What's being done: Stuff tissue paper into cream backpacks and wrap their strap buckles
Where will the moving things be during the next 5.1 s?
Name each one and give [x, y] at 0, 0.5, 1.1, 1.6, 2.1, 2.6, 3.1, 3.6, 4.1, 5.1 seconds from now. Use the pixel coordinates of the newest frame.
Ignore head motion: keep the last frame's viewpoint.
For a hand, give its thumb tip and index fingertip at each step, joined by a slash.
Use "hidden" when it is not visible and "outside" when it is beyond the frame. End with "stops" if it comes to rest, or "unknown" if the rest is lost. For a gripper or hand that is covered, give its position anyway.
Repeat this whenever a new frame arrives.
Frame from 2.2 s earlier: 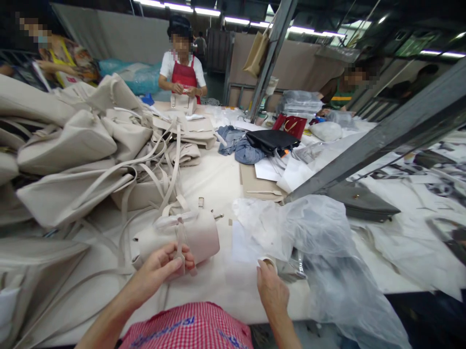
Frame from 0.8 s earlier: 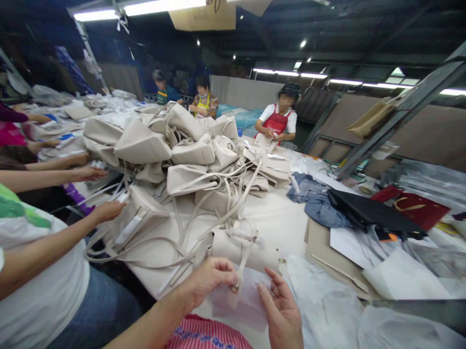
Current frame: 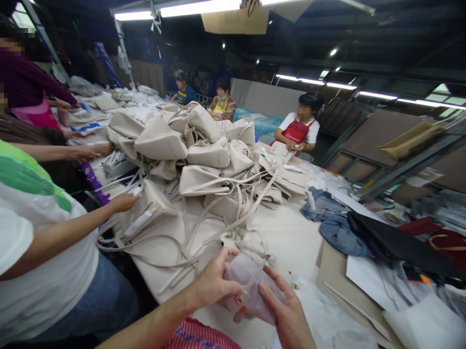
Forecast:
cream backpack: [244, 258] [244, 257] [243, 259] [243, 260] [248, 259] [250, 260] [252, 265] [256, 269] [255, 266] [252, 267]
large white tissue sheet: [251, 287] [244, 297] [243, 302] [247, 308] [243, 303] [243, 302] [265, 305] [283, 291] [279, 305] [279, 314]
left hand: [241, 295]/[242, 260] [235, 298]/[238, 269] [228, 300]/[224, 292] [220, 309]/[224, 299] [233, 279]/[229, 290] [247, 284]/[243, 295] [265, 292]/[263, 284] [280, 282]/[274, 275] [277, 284]/[274, 277] [278, 296]/[273, 291]
right hand: [264, 283]/[261, 265] [263, 283]/[250, 277] [253, 271]/[249, 271] [252, 274]/[257, 277] [250, 266]/[243, 255] [250, 267]/[244, 259] [303, 292]/[272, 284] outside/[286, 343] [278, 322]/[278, 317] [287, 343]/[274, 326]

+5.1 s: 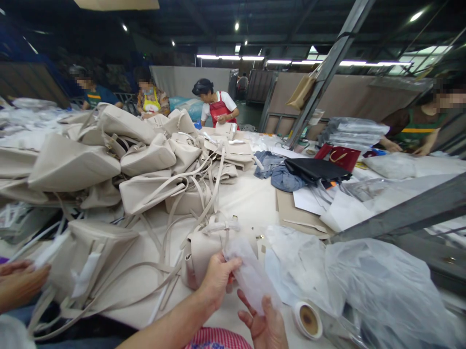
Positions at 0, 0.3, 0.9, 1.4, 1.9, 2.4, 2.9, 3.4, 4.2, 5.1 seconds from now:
cream backpack: [218, 250] [218, 248] [220, 248] [220, 247] [217, 245] [210, 250] [206, 252] [216, 245] [221, 244] [225, 242]
large white tissue sheet: [251, 273] [249, 275] [240, 293] [244, 281] [235, 287] [224, 294] [210, 294] [220, 274] [214, 289] [218, 272]
left hand: [243, 261]/[241, 259] [242, 261]/[240, 267] [230, 263]/[229, 255] [229, 276]/[235, 263] [226, 272]/[233, 257] [224, 259]/[220, 271] [216, 255]/[209, 258] [216, 258]/[221, 264] [227, 260]/[224, 260] [226, 252]/[221, 253]
right hand: [261, 293]/[253, 284] [251, 286]/[248, 284] unknown

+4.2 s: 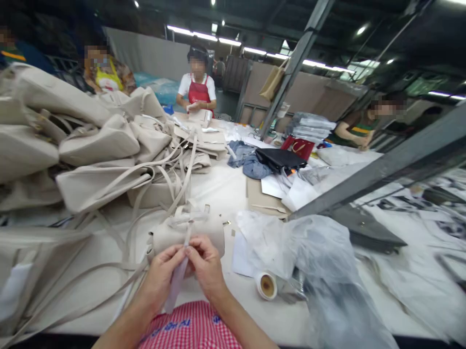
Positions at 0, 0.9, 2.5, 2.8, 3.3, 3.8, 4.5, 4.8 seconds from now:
cream backpack: [186, 236] [191, 233] [187, 238] [178, 234] [176, 233] [175, 232] [185, 234] [182, 234]
large white tissue sheet: [177, 281] [183, 263] [179, 260] [184, 257] [178, 263] [175, 260] [167, 285] [170, 280]
left hand: [191, 251]/[189, 252] [192, 243]/[188, 244] [187, 237]/[187, 245] [189, 242]/[189, 250] [179, 243]/[176, 246] [177, 247]/[178, 250] [172, 255]/[167, 259] [174, 257]/[169, 261]
right hand: [187, 249]/[185, 249] [269, 298]/[265, 290] unknown

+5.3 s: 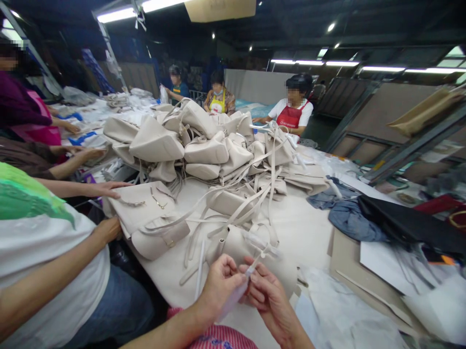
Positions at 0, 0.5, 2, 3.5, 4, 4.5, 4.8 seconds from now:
cream backpack: [255, 256] [254, 256] [249, 265] [261, 255] stops
large white tissue sheet: [234, 296] [237, 309] [261, 217] [272, 224] stops
left hand: [247, 278]/[234, 272] [251, 289]/[252, 282] [221, 257]/[223, 259] [247, 254]/[242, 262] [249, 253]/[244, 261] stops
right hand: [252, 274]/[247, 261] [252, 277]/[244, 260] [313, 246]/[276, 225] [348, 333]/[343, 333] unknown

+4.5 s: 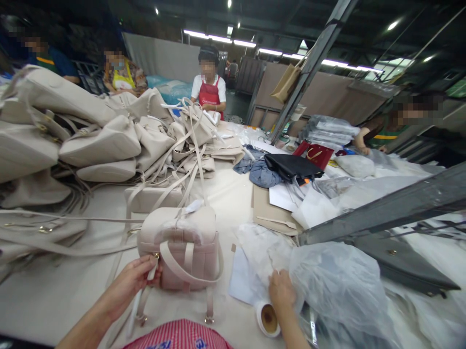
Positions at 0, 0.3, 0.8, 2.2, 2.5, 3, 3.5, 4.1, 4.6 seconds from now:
cream backpack: [180, 247] [180, 249] [181, 248] [178, 254] [177, 256] [176, 258] [181, 255] stops
small white tissue piece: [277, 260] [275, 262] hidden hidden [143, 311] [151, 284] [149, 292] [147, 298] [145, 297]
left hand: [160, 260]/[160, 269] [161, 260]/[160, 270] [161, 258]/[161, 267] [155, 266]/[153, 272] [152, 271]/[149, 274] [146, 280]/[141, 285] [152, 279]/[143, 285] [149, 285]/[148, 284] [149, 287]/[147, 283]

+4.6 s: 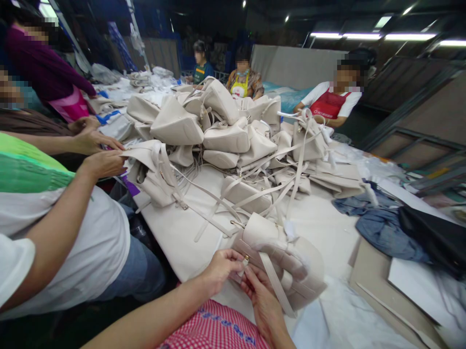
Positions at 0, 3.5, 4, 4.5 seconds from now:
cream backpack: [280, 262] [276, 261] [277, 261] [274, 253]
small white tissue piece: [240, 272] [236, 272] [239, 269] [246, 261]
left hand: [248, 268]/[242, 262] [246, 265]/[236, 270] [248, 262]/[239, 270] [255, 269]/[246, 273]

